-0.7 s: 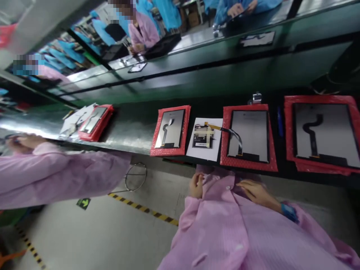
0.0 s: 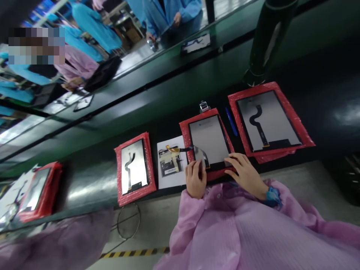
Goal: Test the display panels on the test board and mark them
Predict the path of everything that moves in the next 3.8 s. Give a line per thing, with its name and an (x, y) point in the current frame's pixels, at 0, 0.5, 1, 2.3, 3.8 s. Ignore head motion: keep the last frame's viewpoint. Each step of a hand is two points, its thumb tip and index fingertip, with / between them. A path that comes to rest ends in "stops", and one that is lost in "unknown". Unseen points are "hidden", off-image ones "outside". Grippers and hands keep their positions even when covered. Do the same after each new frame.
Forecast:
left hand: (203, 167)/(202, 161) (197, 168)/(199, 163) (181, 168)/(180, 161) (196, 171)/(196, 162) unknown
right hand: (226, 169)/(223, 160) (225, 159)/(224, 150) (223, 158)/(224, 148) (217, 161)/(219, 147) (187, 171)/(193, 137)

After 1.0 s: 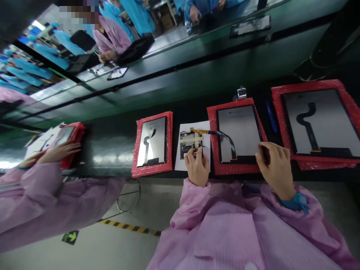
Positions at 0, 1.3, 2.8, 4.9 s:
display panel with flex cable: (239, 134) (237, 129) hidden (216, 134)
left hand: (204, 155)/(202, 147) (224, 160)/(222, 152) unknown
right hand: (256, 153)/(259, 144) (265, 151)/(266, 137) (220, 156)/(236, 120) (256, 173)/(252, 175)

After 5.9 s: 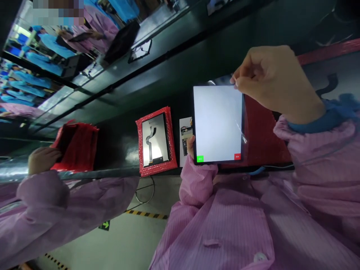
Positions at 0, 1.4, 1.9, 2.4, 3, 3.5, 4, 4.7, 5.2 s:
display panel with flex cable: hidden (220, 121) (230, 120) (237, 123) (239, 123) (239, 122) (239, 121) (254, 122) (244, 123)
right hand: (237, 84)/(240, 83) (238, 94)/(237, 86) (244, 91)/(234, 67) (237, 104)/(225, 102) (235, 104)/(223, 98) (241, 104)/(225, 97) (233, 105)/(228, 97) (270, 110)/(268, 102) (232, 119)/(237, 109)

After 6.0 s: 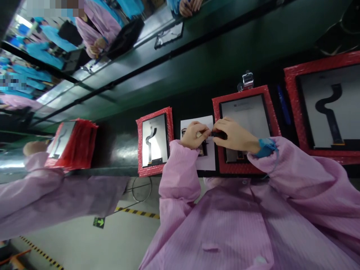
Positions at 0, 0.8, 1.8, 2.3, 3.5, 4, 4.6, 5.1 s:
display panel with flex cable: (246, 127) (246, 127) (243, 131) (251, 124) (159, 140) stops
red bubble-wrap sleeve: (246, 130) (246, 130) (242, 133) (248, 123) (159, 144) stops
display panel with flex cable: (332, 110) (332, 110) (332, 110) (332, 110) (332, 110) (332, 110) (332, 110) (346, 116)
red bubble-wrap sleeve: (327, 110) (327, 110) (327, 110) (327, 110) (327, 110) (327, 110) (327, 110) (337, 115)
left hand: (209, 131)/(207, 137) (211, 129)/(210, 137) (243, 163)/(234, 141) (243, 160)/(223, 136) (146, 153)/(143, 153) unknown
right hand: (213, 138)/(213, 135) (215, 133)/(216, 137) (261, 92)/(263, 86) (280, 67)/(287, 73) (242, 90)/(244, 68) (239, 94)/(247, 67) (295, 149)/(299, 136) (325, 158)/(312, 155)

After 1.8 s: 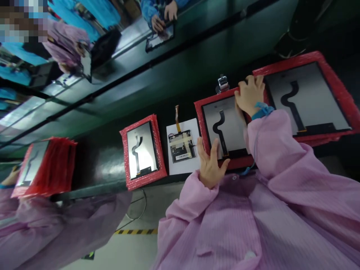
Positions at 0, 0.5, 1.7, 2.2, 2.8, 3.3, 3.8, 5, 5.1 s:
display panel with flex cable: (225, 129) (229, 121) (146, 149) stops
red bubble-wrap sleeve: (225, 131) (227, 122) (146, 152) stops
display panel with flex cable: (307, 100) (307, 100) (307, 100) (307, 100) (307, 100) (303, 107) (236, 133) (231, 132) (231, 132)
red bubble-wrap sleeve: (307, 100) (307, 100) (307, 100) (307, 100) (307, 100) (303, 107) (236, 135) (231, 130) (231, 130)
blue marker pen: (256, 102) (256, 102) (256, 102) (256, 102) (256, 102) (256, 102) (256, 102) (268, 153) (268, 153)
left hand: (229, 159)/(217, 139) (229, 156)/(206, 136) (133, 164)/(131, 164) unknown
right hand: (236, 92)/(238, 87) (245, 69)/(251, 74) (220, 92)/(219, 72) (218, 96)/(221, 71) (271, 139)/(272, 128) (293, 144)/(283, 143) (285, 150)/(280, 135) (248, 160)/(253, 165) (245, 163)/(250, 171)

